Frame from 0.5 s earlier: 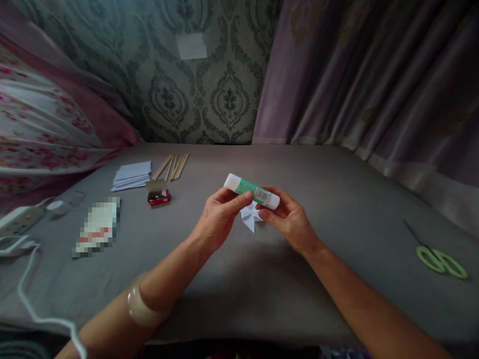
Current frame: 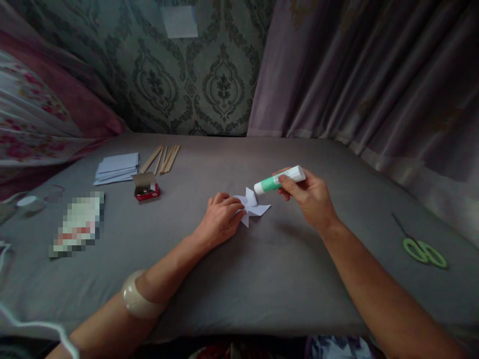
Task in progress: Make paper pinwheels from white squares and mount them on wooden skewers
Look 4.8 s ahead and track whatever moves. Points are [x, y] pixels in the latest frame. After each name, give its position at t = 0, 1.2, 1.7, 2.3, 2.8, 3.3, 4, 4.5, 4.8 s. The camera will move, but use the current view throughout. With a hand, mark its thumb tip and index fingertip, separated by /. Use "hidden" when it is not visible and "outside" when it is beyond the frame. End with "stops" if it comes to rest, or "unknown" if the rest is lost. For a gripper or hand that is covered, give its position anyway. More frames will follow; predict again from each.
green and white glue stick: [279, 179] [246, 196] [247, 196] [246, 195] [245, 195] [252, 184] [238, 193] [171, 169] [167, 174]
left hand: [245, 213]/[248, 213] [246, 220]/[244, 223] [246, 220]/[244, 222] [246, 222]/[244, 223] [245, 222]/[245, 223] [245, 221]/[245, 223] [242, 198]/[244, 194] [184, 174]/[180, 171] unknown
right hand: [280, 178]/[278, 177] [247, 203]/[244, 193] [248, 203]/[245, 193] [245, 201]/[244, 193] [245, 201]/[245, 194] [251, 184]/[254, 176] [250, 199]/[249, 195] [263, 203]/[261, 197] [263, 212]/[255, 204]

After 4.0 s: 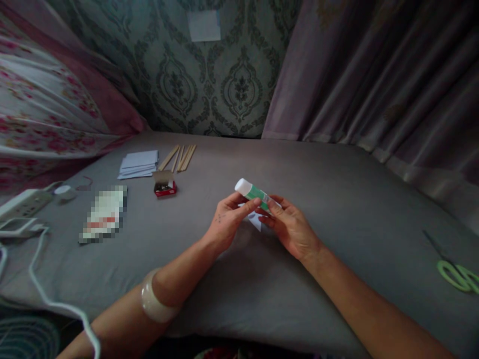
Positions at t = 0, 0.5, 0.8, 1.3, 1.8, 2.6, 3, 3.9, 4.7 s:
green and white glue stick: [257, 195] [191, 168] [186, 172] [178, 178] [183, 180] stops
left hand: [260, 201]/[261, 198] [202, 174]/[198, 170] unknown
right hand: [268, 202]/[266, 199] [279, 207]/[277, 200] [278, 216]/[270, 207] [272, 221]/[265, 217] [266, 220]/[265, 222] [264, 226]/[262, 229] [264, 219]/[265, 224] stops

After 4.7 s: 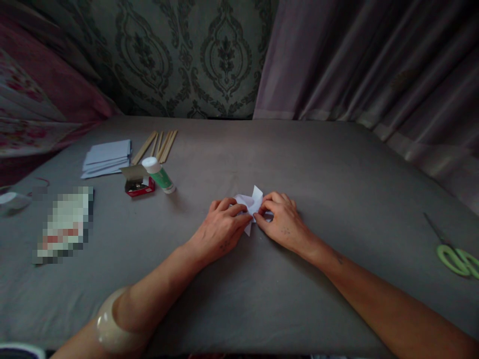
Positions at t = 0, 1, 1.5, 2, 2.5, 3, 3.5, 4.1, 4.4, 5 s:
left hand: [248, 224]/[253, 220] [247, 221]/[253, 219] [227, 196]/[233, 195] [221, 191]/[224, 190] [217, 190]/[214, 192] [133, 176]/[136, 178] [129, 182]/[123, 182] [126, 191]/[139, 185] [133, 193]/[144, 186] [135, 192]/[139, 192]
right hand: [256, 214]/[260, 217] [256, 218]/[250, 218] [256, 209]/[250, 217] [274, 201]/[260, 204] [258, 207]/[264, 209] stops

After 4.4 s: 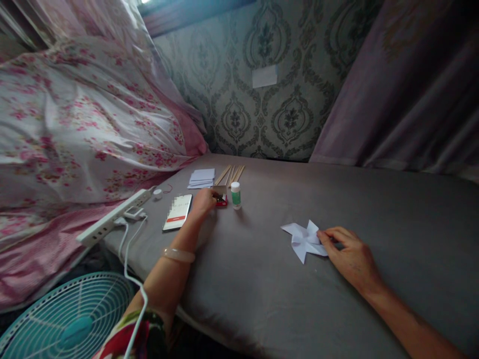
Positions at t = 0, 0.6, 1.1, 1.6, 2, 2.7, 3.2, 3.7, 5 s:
small metal thumbtack: hidden hidden hidden [217, 185] [214, 181] [262, 198] [320, 226] [312, 233] hidden
left hand: [215, 201]/[221, 198] [216, 201]/[219, 202] [221, 195]/[218, 199] [217, 188]/[217, 186] [214, 185]/[214, 181] [263, 202]/[261, 198] [313, 231]/[317, 220] [307, 235]/[314, 222] [302, 231]/[296, 230]
right hand: [319, 233]/[320, 239] [319, 233]/[319, 240] [319, 233]/[319, 239] [319, 233]/[321, 240] [319, 233]/[320, 240] [327, 224]/[323, 227] [325, 232]/[322, 229] [314, 235]/[314, 237] [326, 237]/[323, 239]

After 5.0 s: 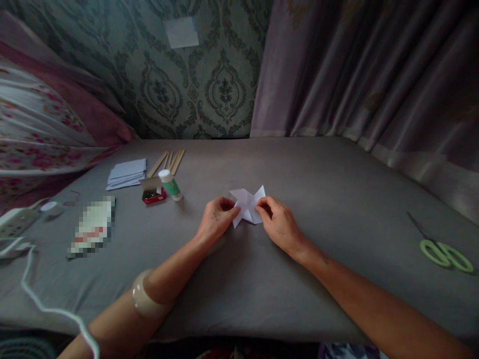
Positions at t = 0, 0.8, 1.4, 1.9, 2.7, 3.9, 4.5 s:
left hand: [240, 208]/[236, 208] [242, 202]/[238, 201] [248, 207]/[249, 209] [248, 207]/[250, 206] stops
right hand: [259, 207]/[257, 210] [258, 203]/[256, 204] [252, 208]/[251, 210] stops

